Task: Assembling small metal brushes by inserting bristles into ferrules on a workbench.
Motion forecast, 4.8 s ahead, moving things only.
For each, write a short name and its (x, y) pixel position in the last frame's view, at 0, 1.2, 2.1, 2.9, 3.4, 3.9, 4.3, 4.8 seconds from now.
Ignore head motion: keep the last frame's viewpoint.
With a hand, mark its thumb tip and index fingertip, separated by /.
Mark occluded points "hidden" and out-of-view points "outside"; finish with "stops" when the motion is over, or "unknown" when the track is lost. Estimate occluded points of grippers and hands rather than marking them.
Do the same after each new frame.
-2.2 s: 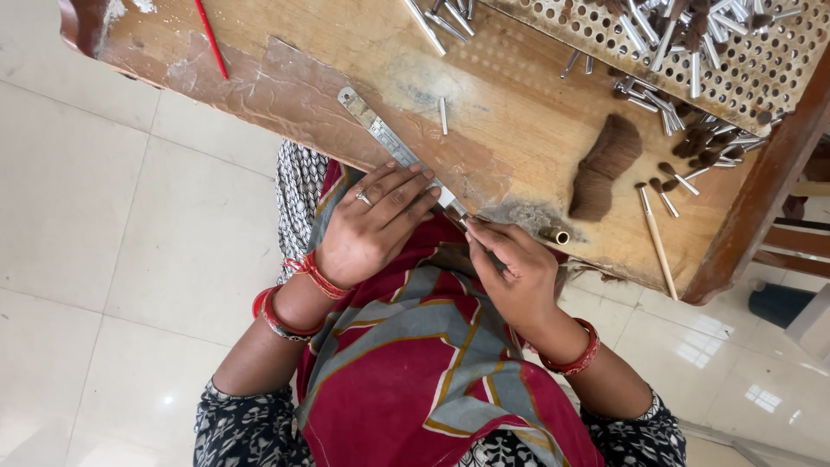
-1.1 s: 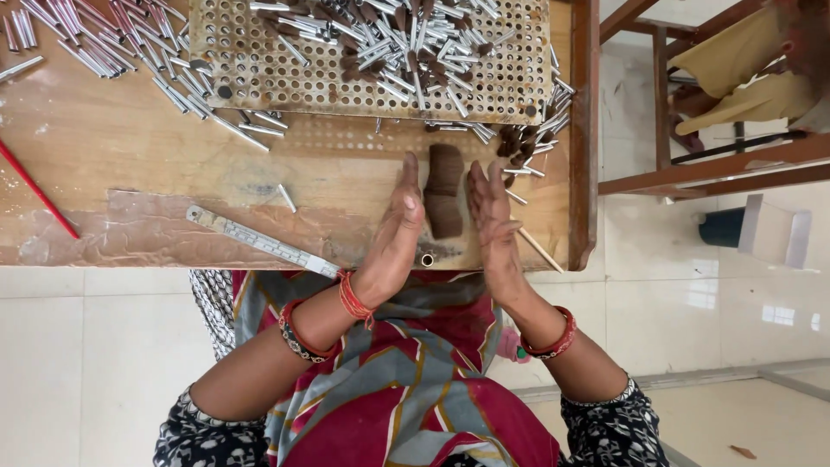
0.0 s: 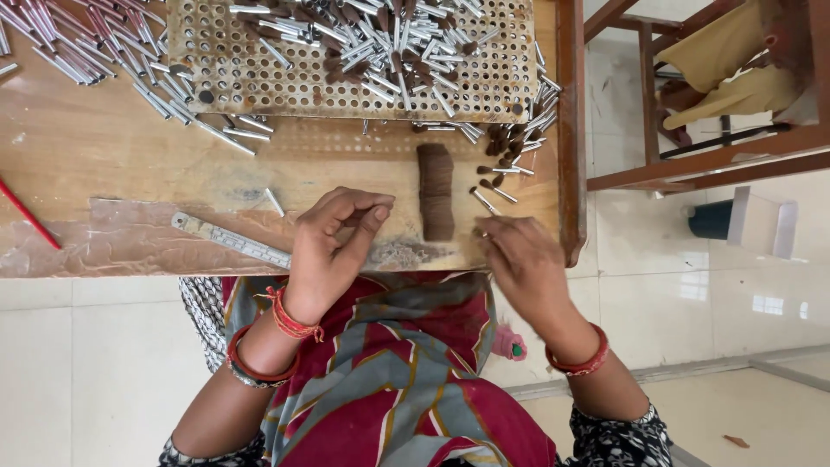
strip of brown bristles: (436, 192) (438, 184) (434, 195) (437, 204) (439, 207) (442, 208) stops
small brass cup: (482, 233) hidden hidden (505, 220) stops
left hand: (379, 210)/(385, 199) (437, 233)/(434, 214) (423, 241)/(419, 211) (423, 254)/(407, 180) (441, 241)/(446, 155) stops
right hand: (481, 251)/(476, 228) (451, 238)/(448, 220) (448, 256)/(446, 241) (509, 258)/(477, 178) (482, 285)/(447, 265) (455, 274)/(447, 262) (456, 263)/(449, 258) (455, 273)/(449, 263)

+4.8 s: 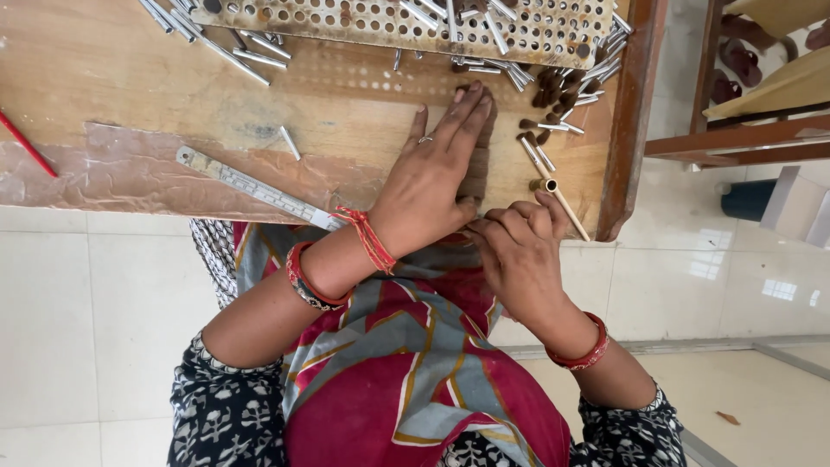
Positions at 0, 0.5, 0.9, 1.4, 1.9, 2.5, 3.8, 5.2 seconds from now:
small brass cup: (547, 185) (547, 185) (547, 185) (547, 185) (549, 183) (473, 234) (454, 254) (444, 224)
small tuft of brown bristles: (468, 231) (452, 234) (466, 252) (491, 255) (563, 246) (486, 243) (455, 250) (445, 223)
left hand: (469, 205)/(482, 101) (431, 230)/(430, 204) (454, 257)/(456, 251) (490, 261)/(487, 267) (548, 201)/(542, 175) (455, 246)/(460, 222) (437, 263)/(436, 220) (440, 233)/(434, 219)
right hand: (478, 238)/(473, 225) (468, 241)/(467, 234) (474, 257)/(474, 254) (500, 267)/(500, 253) (564, 246)/(573, 244) (502, 245)/(499, 236) (456, 266)/(460, 234) (457, 237)/(453, 213)

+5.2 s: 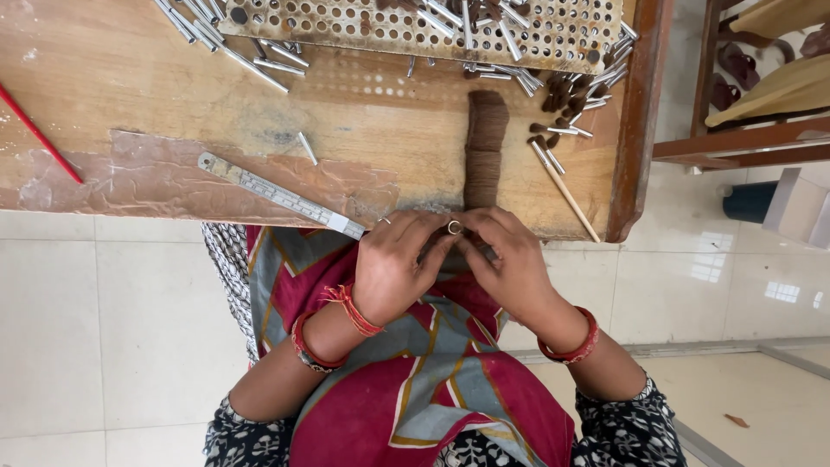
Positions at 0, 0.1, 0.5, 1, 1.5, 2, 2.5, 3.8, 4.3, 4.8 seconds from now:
silver ferrule tube: (307, 148) (307, 148) (307, 148) (307, 148) (307, 148) (307, 148) (307, 148) (456, 271) (445, 260) (450, 265)
small tuft of brown bristles: (454, 227) (454, 225) (451, 225) (465, 260) (462, 268) (446, 272) (457, 276) (464, 273) stops
left hand: (449, 236)/(444, 222) (447, 236)/(442, 220) (444, 237)/(442, 220) (449, 272)/(458, 259) (445, 270)/(452, 269) (443, 281)/(444, 278) (390, 212)/(382, 202) (441, 264)/(442, 259) (435, 257)/(431, 251) (439, 260)/(438, 253)
right hand: (466, 241)/(462, 217) (460, 251)/(457, 215) (457, 233)/(455, 213) (478, 261)/(474, 255) (475, 273)/(472, 261) (463, 288)/(452, 260) (472, 280)/(461, 268) (472, 275)/(473, 262) (465, 270)/(462, 255) (465, 279)/(461, 257)

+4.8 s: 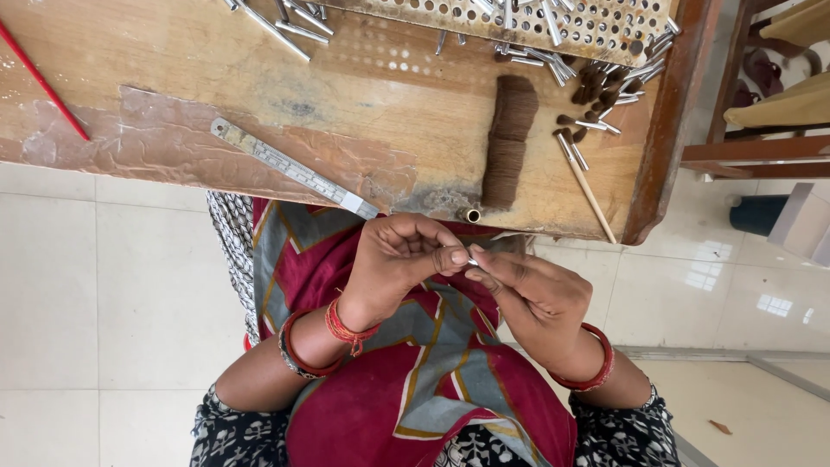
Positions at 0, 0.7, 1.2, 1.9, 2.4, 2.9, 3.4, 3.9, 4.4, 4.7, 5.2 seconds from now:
thin wooden stick tool: (586, 188) (586, 188) (586, 188) (588, 176) (516, 249) (553, 234) (585, 187) stops
silver ferrule tube: (468, 261) (470, 261) (472, 255) (447, 217) (452, 204) (450, 197) (481, 237) (483, 250) (470, 251) (424, 254) (382, 221)
small tuft of brown bristles: (479, 265) (486, 266) (485, 257) (461, 226) (455, 205) (449, 184) (489, 233) (481, 248) (462, 255) (416, 249) (373, 216)
left hand: (455, 254)/(455, 246) (453, 257)/(451, 249) (454, 257)/(449, 248) (443, 224)/(444, 211) (447, 208)/(451, 194) (446, 212)/(442, 193) (472, 251)/(476, 235) (477, 265)/(479, 249) (451, 273)/(442, 256) (372, 263)/(380, 241) (324, 229)/(334, 195)
right hand: (482, 276)/(480, 253) (494, 279)/(495, 254) (467, 288)/(486, 248) (588, 198)/(601, 174) (519, 260)/(517, 242) (542, 244)/(544, 227) (495, 248)/(498, 228) (492, 251)/(495, 243) (469, 266)/(474, 256) (433, 264)/(432, 248) (392, 237)/(384, 218)

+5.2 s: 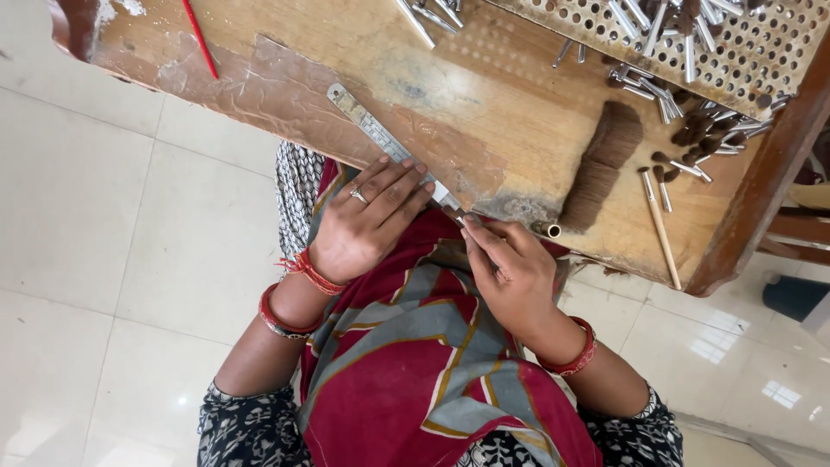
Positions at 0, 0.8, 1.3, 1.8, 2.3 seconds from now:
silver ferrule tube: (464, 218) (677, 193) (688, 178) stops
small tuft of brown bristles: (454, 211) (666, 183) (681, 155) stops
left hand: (408, 213)/(429, 183) (563, 203)/(577, 189) (582, 213)/(593, 206) (574, 215)/(583, 201) (566, 210)/(574, 199)
right hand: (468, 236)/(468, 216) (677, 211)/(692, 196) (604, 267)/(587, 235) (584, 243)/(587, 233) (588, 247)/(588, 233)

